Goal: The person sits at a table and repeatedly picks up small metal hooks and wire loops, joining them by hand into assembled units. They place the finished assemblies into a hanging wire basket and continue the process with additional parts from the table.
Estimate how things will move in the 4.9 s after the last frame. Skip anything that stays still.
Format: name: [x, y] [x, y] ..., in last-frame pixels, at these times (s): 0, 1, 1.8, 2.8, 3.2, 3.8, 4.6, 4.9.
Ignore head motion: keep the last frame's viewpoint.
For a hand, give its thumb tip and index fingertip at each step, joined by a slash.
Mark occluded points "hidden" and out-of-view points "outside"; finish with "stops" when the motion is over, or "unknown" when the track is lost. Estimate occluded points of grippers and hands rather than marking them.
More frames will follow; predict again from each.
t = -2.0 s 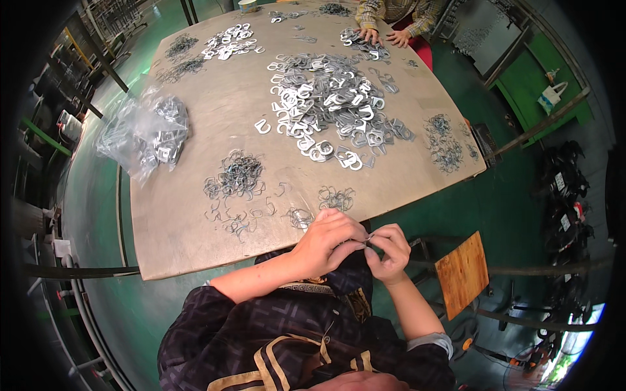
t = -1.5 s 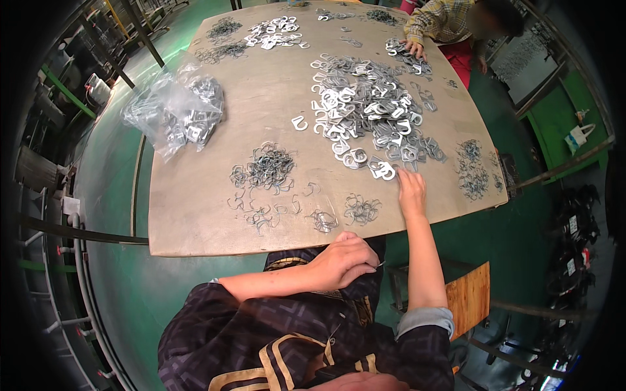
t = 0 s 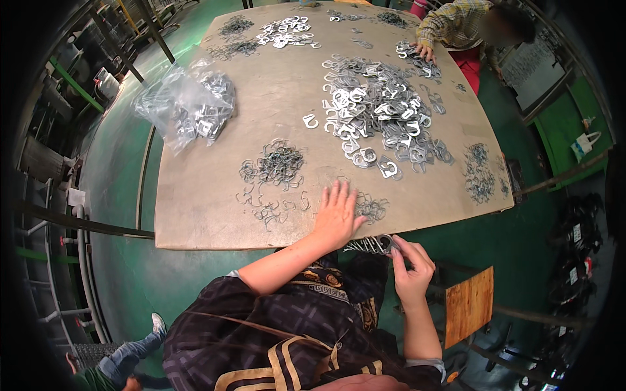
long chain of linked metal hooks: [372, 244] [370, 247] [374, 249] [368, 250] [367, 249] [369, 249] [381, 248] [388, 249]
left hand: [364, 218]/[354, 190] [325, 197]/[322, 192] [324, 194]/[328, 184] [285, 164]/[296, 159] [311, 170]/[315, 161] [302, 188]/[302, 187] [373, 251]/[374, 244] [384, 250]/[383, 244]
right hand: [396, 249]/[395, 238] [391, 252]/[391, 242] [392, 254]/[391, 244] [388, 255]/[387, 244] stops

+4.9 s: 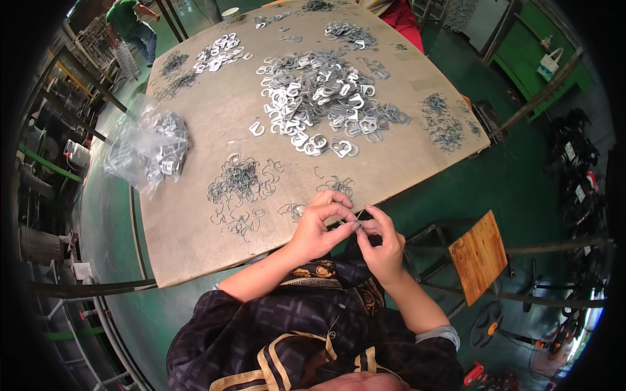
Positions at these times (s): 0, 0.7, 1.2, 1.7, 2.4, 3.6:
long chain of linked metal hooks: [358, 225] [392, 206] [517, 241] [537, 377] outside hidden
left hand: [354, 227]/[351, 221] [297, 189]/[293, 184] [288, 191]/[289, 186] [285, 178]/[285, 174] [288, 176]/[286, 172] [287, 173]/[284, 170]
right hand: [358, 230]/[367, 206] [427, 201]/[452, 189] unknown

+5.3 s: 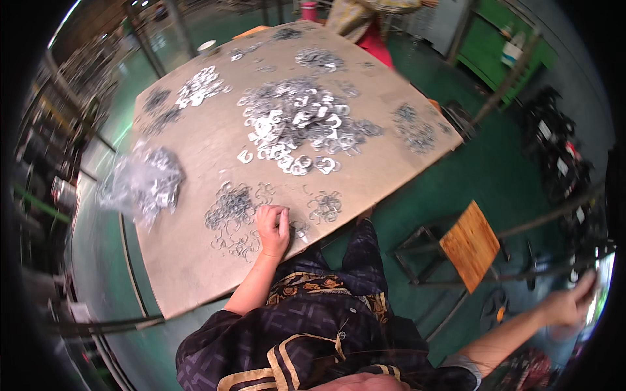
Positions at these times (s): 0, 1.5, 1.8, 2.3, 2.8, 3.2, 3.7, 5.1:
short chain of linked metal hooks: hidden [332, 167] [342, 166] [342, 164] [339, 169] [332, 186] [312, 193] [301, 186]
left hand: [284, 212]/[282, 213] [284, 208]/[283, 204] [285, 206]/[285, 203] [292, 204]/[291, 203] [292, 206]/[291, 205] [299, 201]/[297, 200] [305, 194]/[303, 195] [308, 198]/[305, 198]
right hand: [580, 242]/[585, 236] [335, 175]/[339, 166] [344, 168]/[347, 163] [344, 168]/[346, 159] [342, 174]/[342, 161] [335, 190]/[335, 168] [314, 204]/[313, 183] [308, 184]/[309, 182]

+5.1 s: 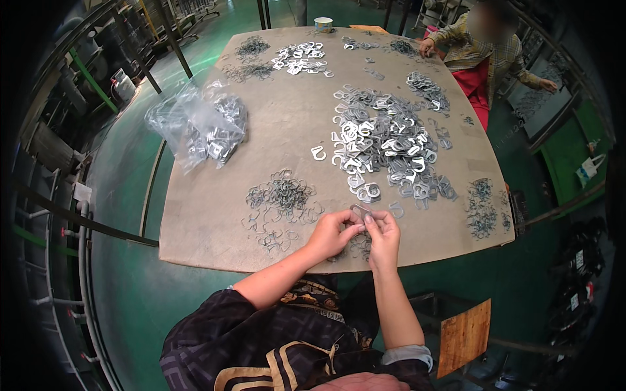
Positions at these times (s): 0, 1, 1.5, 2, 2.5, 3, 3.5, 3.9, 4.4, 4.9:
short chain of linked metal hooks: [360, 214] [362, 208] [351, 216] [340, 218] [342, 221] [362, 202] [395, 199] [402, 206] [395, 205] [404, 206]
left hand: [360, 229]/[357, 226] [331, 210]/[330, 205] [349, 210]/[347, 205] [337, 207]/[335, 203] [342, 214]/[339, 211] [359, 210]/[357, 203] [342, 231]/[344, 226] [318, 216]/[316, 215] [337, 223]/[335, 219] [311, 205]/[317, 195]
right hand: [367, 216]/[369, 214] [368, 215]/[371, 210] [358, 216]/[361, 209] [368, 199]/[379, 188] [378, 200]/[383, 192] [370, 196]/[372, 189] [404, 194]/[407, 186] [417, 201]/[419, 195] [407, 205]/[414, 189] [418, 207]/[426, 192]

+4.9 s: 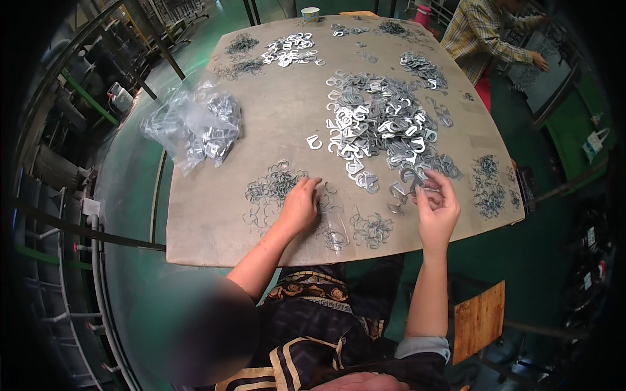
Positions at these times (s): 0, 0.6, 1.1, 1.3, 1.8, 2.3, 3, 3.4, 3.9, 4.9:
short chain of linked metal hooks: [403, 188] [397, 190] [377, 195] [374, 189] [346, 188] [347, 188] [366, 186] [400, 167] [371, 178] [356, 177]
flat metal hook: hidden hidden hidden hidden [369, 180] [377, 172] [377, 166] hidden hidden hidden
left hand: [311, 194]/[315, 184] [330, 195]/[327, 194] [373, 194]/[369, 187] [373, 186]/[371, 180] [342, 173]/[343, 169] [343, 181]/[343, 177] [360, 184]/[362, 178] [341, 210]/[339, 209] [361, 173]/[358, 165] [358, 160]/[356, 156]
right hand: [419, 188]/[426, 171] [407, 191]/[414, 171] [383, 197]/[391, 175] [381, 193]/[389, 171] [372, 189]/[379, 173] [382, 168]/[386, 174] [387, 165]/[390, 176] [410, 158]/[414, 160] [383, 169]/[387, 163] [395, 193]/[402, 182]

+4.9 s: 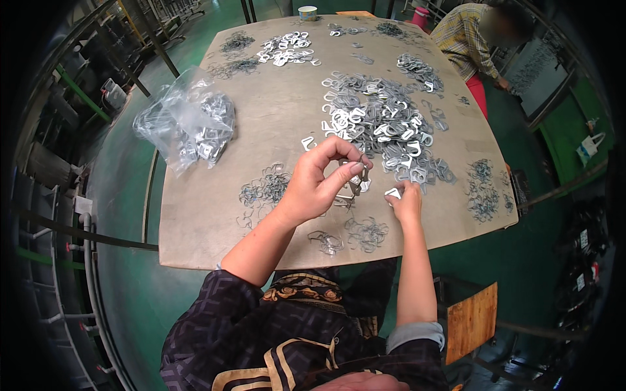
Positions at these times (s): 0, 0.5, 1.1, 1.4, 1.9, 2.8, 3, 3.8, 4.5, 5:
short chain of linked metal hooks: [354, 184] [351, 184] [372, 213] [384, 269] [392, 287] [369, 272] [377, 278] [379, 276] [372, 280] [377, 285]
flat metal hook: [393, 194] [396, 204] [397, 195] [409, 244] [394, 282] hidden hidden hidden hidden hidden
flat metal hook: hidden hidden hidden hidden hidden hidden hidden hidden [432, 165] [409, 201]
left hand: [357, 167]/[355, 163] [350, 166]/[348, 161] [373, 207]/[373, 200] [392, 269]/[392, 263] [379, 295]/[382, 292] [358, 255]/[360, 253] [372, 280]/[373, 275] [374, 278]/[375, 273] [369, 287]/[373, 283] [374, 289]/[378, 285]
right hand: [390, 196]/[397, 185] [394, 193]/[394, 192] [405, 200]/[405, 200] [416, 250]/[414, 250] [399, 291]/[400, 289] [378, 280]/[382, 277] [379, 281]/[382, 278] [381, 282]/[384, 278] [427, 170]/[437, 158] [408, 204]/[413, 196]

